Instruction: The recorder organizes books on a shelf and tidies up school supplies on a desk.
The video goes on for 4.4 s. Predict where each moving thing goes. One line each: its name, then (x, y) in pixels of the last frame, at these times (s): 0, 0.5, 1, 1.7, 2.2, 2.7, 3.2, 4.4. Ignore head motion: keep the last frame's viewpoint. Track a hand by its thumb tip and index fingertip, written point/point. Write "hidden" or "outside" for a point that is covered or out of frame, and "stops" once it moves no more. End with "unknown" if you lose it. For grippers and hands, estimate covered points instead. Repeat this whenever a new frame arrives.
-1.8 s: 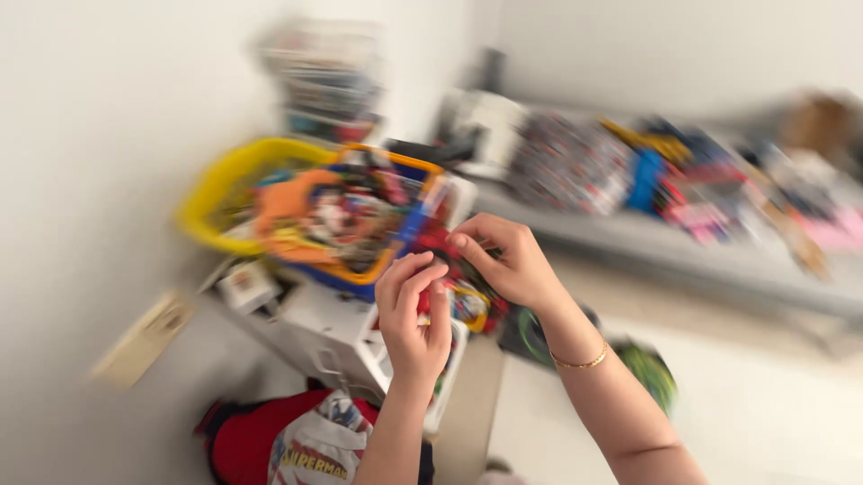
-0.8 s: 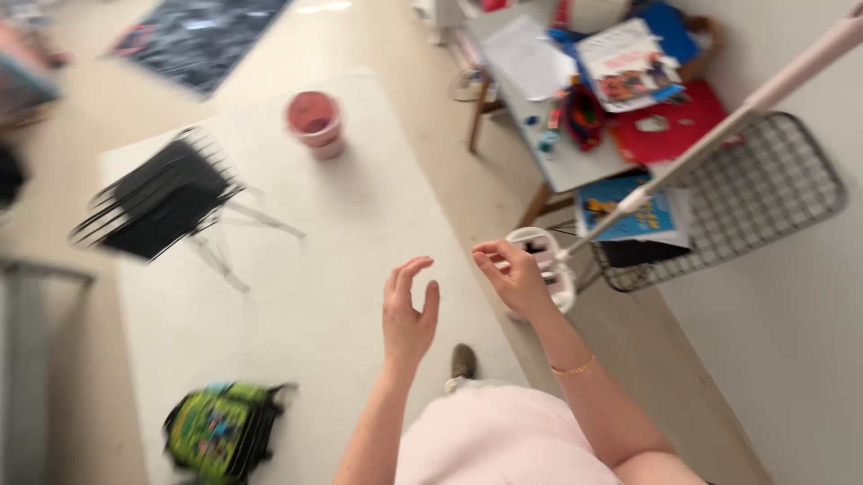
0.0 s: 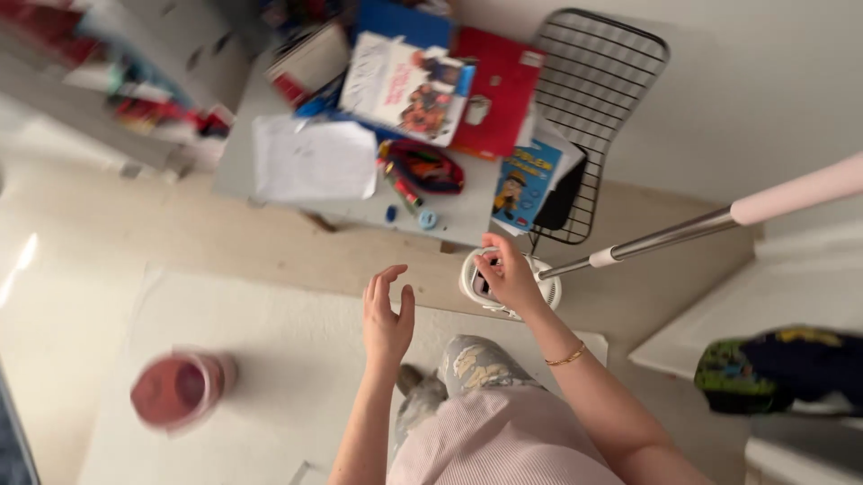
blue Problem Uzmanı workbook: (526, 182) (526, 182) (500, 202) (502, 204) (504, 202) (520, 199) (542, 228) hidden
bunch of white paper sheets: (562, 152) (562, 152) (531, 170) (540, 176) (544, 177) (560, 173) (527, 167) (383, 143)
left hand: (407, 289)/(403, 270) (484, 165)/(493, 148) (491, 174)/(497, 166) (486, 179)/(492, 174) (484, 182)/(490, 178) (482, 179)/(488, 174) (454, 157)/(461, 153) (294, 123)/(318, 126)
right hand: (476, 260)/(484, 237) (512, 207)/(531, 210) (507, 184)/(544, 193) (529, 189)/(533, 195) (524, 191)/(535, 205) (540, 183)/(547, 186) (521, 145)/(528, 135) (363, 86)/(364, 77)

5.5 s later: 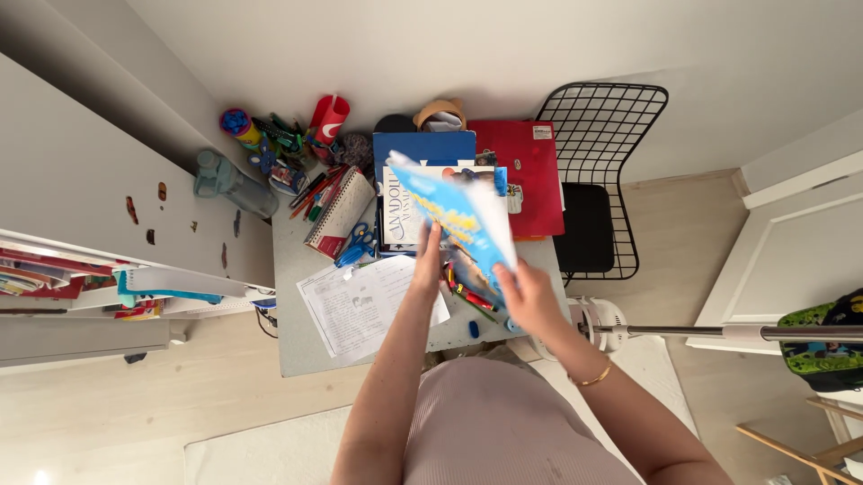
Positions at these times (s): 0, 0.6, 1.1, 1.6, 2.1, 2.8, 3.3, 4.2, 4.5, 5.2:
blue Problem Uzmanı workbook: (458, 222) (462, 254) (370, 275) (462, 248) (455, 259) hidden hidden hidden hidden hidden
bunch of white paper sheets: (494, 216) (514, 203) (468, 251) (516, 211) (521, 237) (459, 240) (505, 253) (635, 195) (582, 200) (548, 157)
red plastic folder with stickers: (522, 175) (522, 175) (522, 175) (522, 175) (522, 175) (522, 175) (522, 175) (522, 175) (522, 175) (513, 150)
left hand: (433, 226)/(439, 215) (415, 244)/(435, 243) (411, 245)/(430, 245) (418, 242)/(427, 241) (425, 257)/(428, 252) (418, 251)/(423, 239) (432, 240)/(459, 244) (543, 218)/(538, 208) (551, 213)/(547, 209) (529, 227)/(528, 227)
right hand: (498, 276)/(497, 264) (524, 236)/(500, 236) (517, 234)/(500, 233) (509, 256)/(500, 244) (513, 260)/(501, 249) (503, 251)/(500, 238) (541, 258)/(550, 249) (650, 203)/(656, 205) (599, 207)/(600, 211) (538, 179)/(541, 185)

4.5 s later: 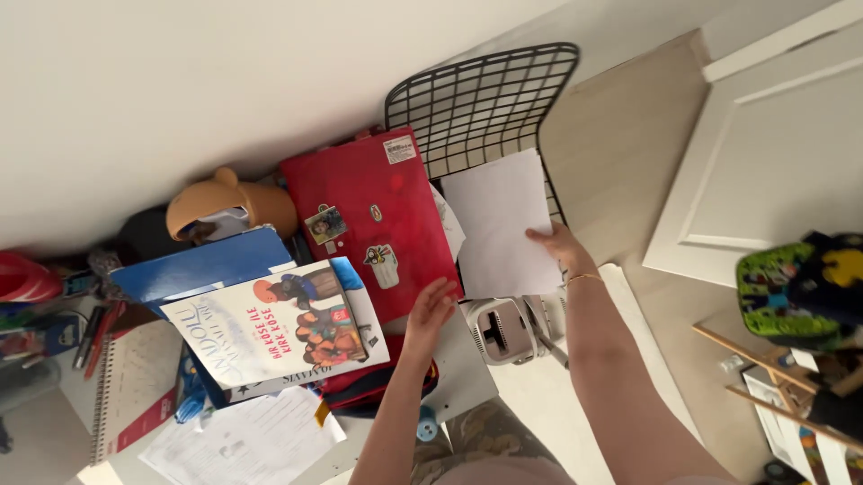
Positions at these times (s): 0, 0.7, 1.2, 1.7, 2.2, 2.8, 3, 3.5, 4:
bunch of white paper sheets: (502, 225) (436, 202) (436, 202) (436, 202) hidden hidden hidden hidden hidden
red plastic folder with stickers: (374, 220) (372, 222) (520, 213) (495, 221) (510, 249) stops
light blue Elif Cüzü booklet: hidden hidden (369, 227) (369, 235) (388, 238) (413, 294) (425, 289) (397, 374) (313, 484)
light blue Elif Cüzü booklet: hidden hidden hidden hidden hidden hidden (343, 345) (283, 411) (247, 456)
white storybook with orange leaves: hidden hidden hidden hidden hidden hidden (295, 341) (206, 419) (213, 445)
left hand: (447, 299)/(445, 280) (425, 308)/(426, 298) (418, 311)/(415, 298) (396, 294)/(397, 292) (431, 300)/(423, 288) (371, 335)/(379, 310) (329, 379)/(336, 345) (252, 464)/(266, 419) outside/(271, 459)
right hand: (525, 231)/(529, 228) (427, 240)/(435, 240) (559, 222)/(556, 215) (519, 223)/(535, 213) (421, 257)/(425, 233) (466, 294)/(455, 277) (474, 305)/(466, 285) (473, 407)/(472, 368) (372, 475)/(368, 439)

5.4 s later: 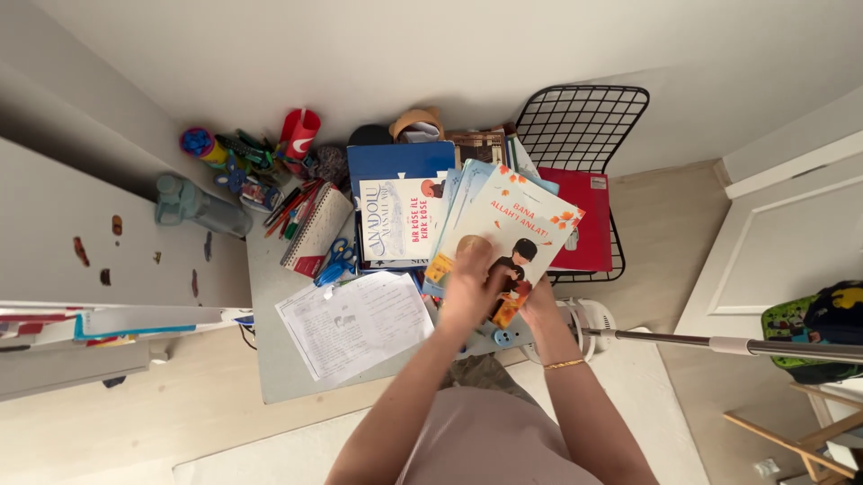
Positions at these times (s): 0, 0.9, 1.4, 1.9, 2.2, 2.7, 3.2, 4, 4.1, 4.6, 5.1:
light blue Elif Cüzü booklet: (469, 202) (617, 211) (573, 203) (577, 208) stops
light blue Elif Cüzü booklet: (452, 216) (580, 198) (546, 203) hidden hidden hidden hidden hidden hidden hidden hidden
white storybook with orange leaves: (512, 242) (508, 199) (446, 200) (437, 209) (443, 214) (446, 202) (438, 191) (363, 134) (385, 136) (430, 227) (468, 215)
stack of brown and orange books: (479, 148) (479, 148) (479, 148) (479, 148) (492, 160) (518, 148) (594, 107) (448, 193) (450, 209) (444, 229) (480, 215)
left hand: (505, 270)/(489, 238) (487, 218)/(482, 212) (441, 224)/(435, 218) (433, 235)/(426, 227) (435, 239)/(430, 232) (448, 231)/(437, 221) (470, 231)/(459, 218) (412, 225)/(400, 210) (411, 233)/(397, 215) (449, 270)/(436, 247) (460, 257)/(451, 258)
right hand: (524, 257)/(515, 248) (619, 220)/(626, 215) (589, 199)/(595, 191) (484, 193)/(522, 170) (495, 188)/(514, 186) (515, 167)/(520, 158) (602, 158)/(604, 157) (593, 215)/(544, 207) (558, 214)/(546, 197) (506, 227)/(470, 220) (500, 237)/(461, 229)

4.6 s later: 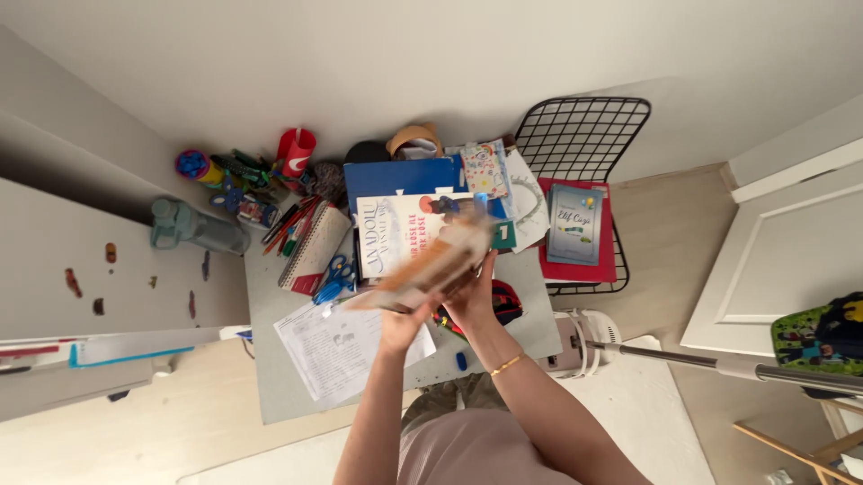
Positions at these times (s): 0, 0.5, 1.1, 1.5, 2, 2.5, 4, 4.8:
white storybook with orange leaves: (418, 256) (454, 247) (384, 273) (181, 449) outside outside hidden hidden
stack of brown and orange books: (429, 264) (463, 259) (379, 319) outside outside hidden hidden hidden
left hand: (437, 301)/(424, 276) (443, 296)/(433, 299) (415, 324)/(404, 315) (244, 472)/(185, 482) outside outside outside (296, 435)/(291, 408)
right hand: (496, 255)/(460, 246) (490, 266)/(450, 257) (438, 261)/(402, 264) (250, 435)/(242, 372) outside outside outside (361, 431)/(372, 412)

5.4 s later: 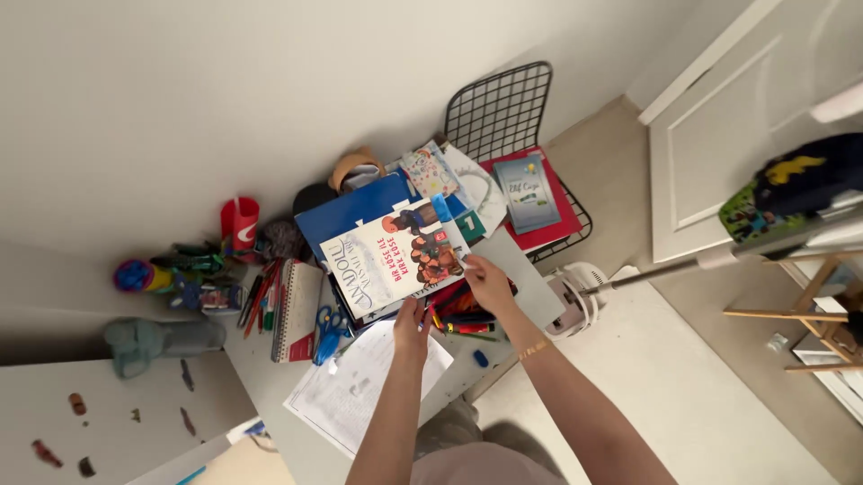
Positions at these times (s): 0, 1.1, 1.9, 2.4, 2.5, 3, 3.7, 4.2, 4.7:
Anadolu Masalları storybook: (391, 256) (545, 119) (505, 98) (505, 98) (505, 98) hidden hidden hidden hidden
boat drawing with blue sea: (452, 229) (452, 229) (414, 197) (458, 183) (482, 163) (533, 172) (523, 153) stops
small card with colorful doodles: (429, 172) (429, 172) (429, 172) (429, 172) (429, 172) (429, 172) (434, 170) (431, 175) (496, 182)
left hand: (410, 300)/(411, 295) (469, 216)/(462, 210) (440, 258)/(436, 254) (435, 263)/(431, 259) (447, 248)/(443, 243) (479, 219)/(477, 216) (452, 233)/(448, 228) (450, 237)/(446, 234) (468, 229)/(465, 226)
right hand: (468, 269)/(469, 256) (560, 182)/(557, 178) (452, 213)/(452, 213) (502, 197)/(499, 198) (523, 190)/(520, 189) (551, 218)/(552, 215) (447, 180)/(453, 165) (443, 169)/(440, 170) (513, 186)/(515, 180)

